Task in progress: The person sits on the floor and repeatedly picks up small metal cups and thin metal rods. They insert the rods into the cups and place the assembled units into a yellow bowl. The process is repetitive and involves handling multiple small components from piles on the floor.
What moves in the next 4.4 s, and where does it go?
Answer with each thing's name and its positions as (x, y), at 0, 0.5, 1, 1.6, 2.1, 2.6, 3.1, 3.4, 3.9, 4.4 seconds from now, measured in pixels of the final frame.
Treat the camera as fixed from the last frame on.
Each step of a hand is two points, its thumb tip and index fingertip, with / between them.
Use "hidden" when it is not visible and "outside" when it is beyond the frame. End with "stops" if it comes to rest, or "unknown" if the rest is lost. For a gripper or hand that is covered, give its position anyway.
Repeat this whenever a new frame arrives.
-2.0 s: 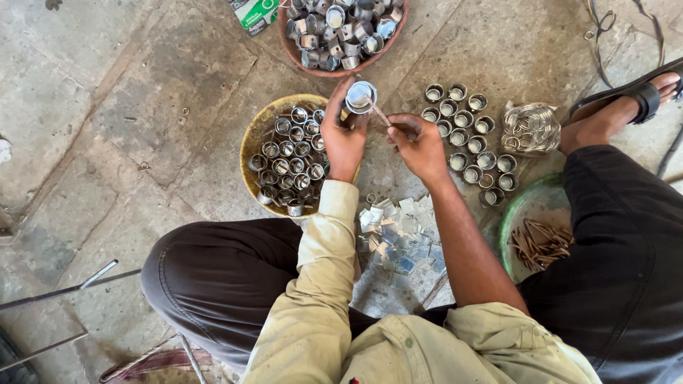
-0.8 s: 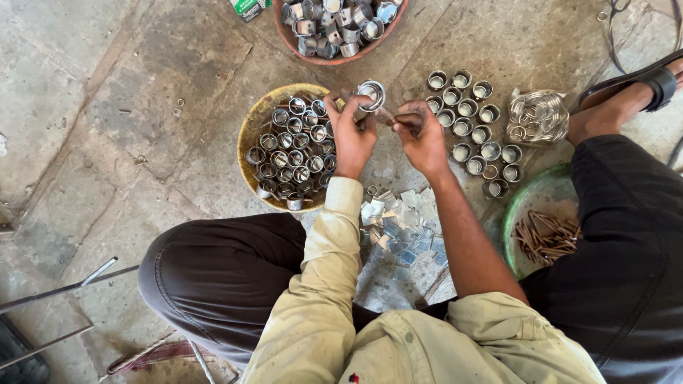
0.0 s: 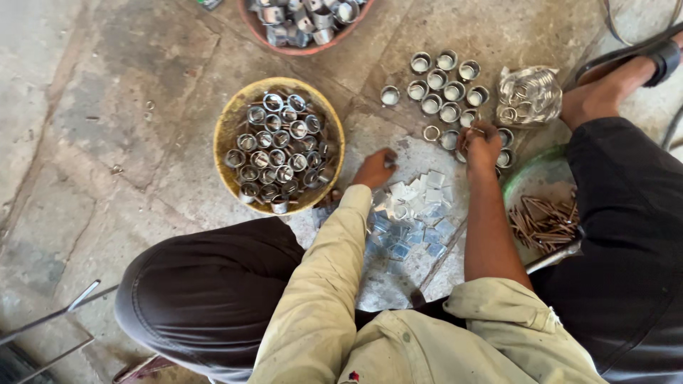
small metal cup: (391, 95) (395, 105) (372, 140) (372, 166) (377, 159) (377, 159) (369, 144) (341, 124) (335, 120) (337, 115)
thin copper-coloured rod: hidden hidden hidden hidden hidden (419, 138) (397, 136) (374, 127) (367, 127) (375, 127)
left hand: (395, 170)/(393, 156) (394, 119)/(395, 105) (376, 146)/(366, 137) (379, 171)/(370, 162) (384, 166)/(372, 144) (380, 169)/(374, 146) (380, 151)/(368, 126) (351, 138)/(333, 106) (355, 131)/(338, 100) (359, 124)/(337, 88)
right hand: (469, 135)/(475, 125) (430, 150)/(436, 142) (432, 221)/(445, 207) (434, 185)/(444, 183) (421, 145)/(431, 137) (417, 138)/(424, 138) (403, 137)/(393, 132) (385, 142)/(385, 130) (380, 135)/(379, 136) (376, 130)/(376, 124)

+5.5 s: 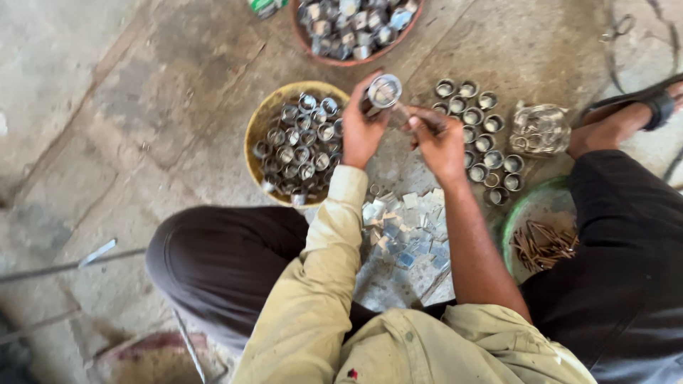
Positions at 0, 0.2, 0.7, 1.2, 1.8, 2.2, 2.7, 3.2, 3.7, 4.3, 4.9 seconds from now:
small metal cup: (383, 92) (391, 87) (407, 123) (331, 119) (264, 116) (261, 113) (269, 109) stops
thin copper-coloured rod: (401, 108) (402, 103) (420, 132) (366, 152) hidden hidden hidden hidden hidden hidden hidden
small metal cup: (467, 152) (467, 152) (467, 152) (467, 152) (467, 152) (467, 152) (467, 152) (461, 161) (445, 167) (435, 167) (433, 163)
left hand: (397, 107)/(382, 72) (395, 107)/(387, 67) (414, 136)/(398, 108) (366, 160)/(349, 153) (277, 119)/(249, 115) (277, 118)/(243, 110) (389, 120)/(386, 103) (451, 169)/(459, 164) (434, 171)/(440, 166) (421, 180)/(430, 166) (436, 174)/(432, 153)
right hand: (413, 119)/(408, 108) (416, 117)/(410, 112) (419, 133)/(424, 127) (406, 148)/(407, 148) (427, 148)/(426, 146) (452, 144)/(450, 142) (549, 189)/(561, 193) (530, 214)/(537, 222) (533, 212)/(545, 229) (538, 182)/(538, 183) (478, 157)/(483, 152)

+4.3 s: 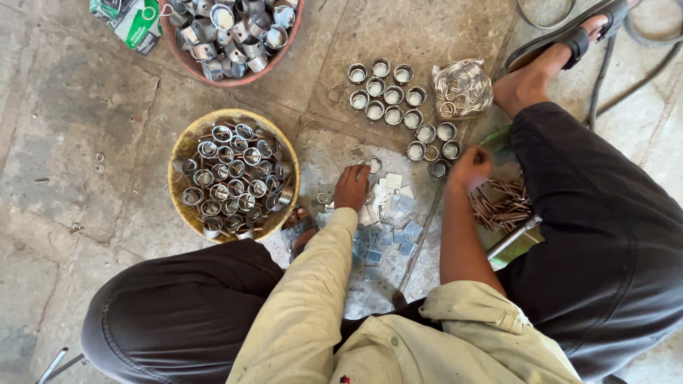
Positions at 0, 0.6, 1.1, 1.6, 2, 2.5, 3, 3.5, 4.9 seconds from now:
small metal cup: (374, 165) (373, 159) (313, 105) (266, 112) (273, 119) (263, 115) (298, 131) hidden hidden
thin copper-coloured rod: hidden (417, 148) (338, 104) (311, 120) (312, 120) (284, 119) (319, 132) hidden hidden
left hand: (365, 181)/(369, 166) (379, 168)/(369, 150) (318, 116)/(296, 88) (291, 121)/(254, 90) (284, 134)/(263, 102) (287, 128)/(250, 97) (316, 136)/(295, 118) (289, 191)/(272, 198) (410, 157)/(418, 132)
right hand: (475, 146)/(476, 146) (411, 142)/(414, 135) (356, 115)/(351, 115) (325, 126)/(323, 118) (318, 128)/(311, 108) (306, 129)/(298, 120) (320, 135)/(325, 136) (341, 150)/(341, 148) (495, 161)/(510, 162)

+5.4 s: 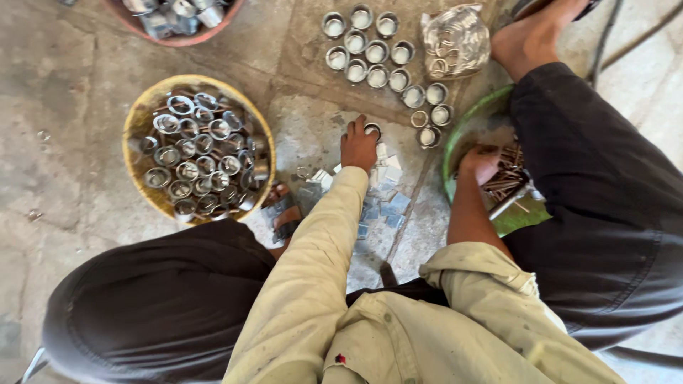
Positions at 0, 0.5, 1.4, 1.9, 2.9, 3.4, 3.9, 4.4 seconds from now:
small metal cup: (371, 132) (320, 117) (330, 123) (331, 115) (270, 108) (229, 110) (227, 107) (266, 143)
thin copper-coloured rod: hidden hidden hidden (369, 107) (293, 115) (269, 120) (251, 117) (286, 143)
left hand: (373, 144)/(376, 138) (333, 126)/(312, 107) (343, 130)/(328, 112) (339, 125)/(331, 101) (287, 124)/(267, 93) (247, 126)/(202, 88) (250, 124)/(206, 86) (283, 148)/(262, 130)
right hand: (485, 153)/(493, 153) (419, 101)/(428, 83) (477, 155)/(480, 155) (399, 92)/(398, 83) (313, 109)/(315, 105) (284, 130)/(277, 117) (271, 125)/(266, 116) (296, 141)/(300, 136)

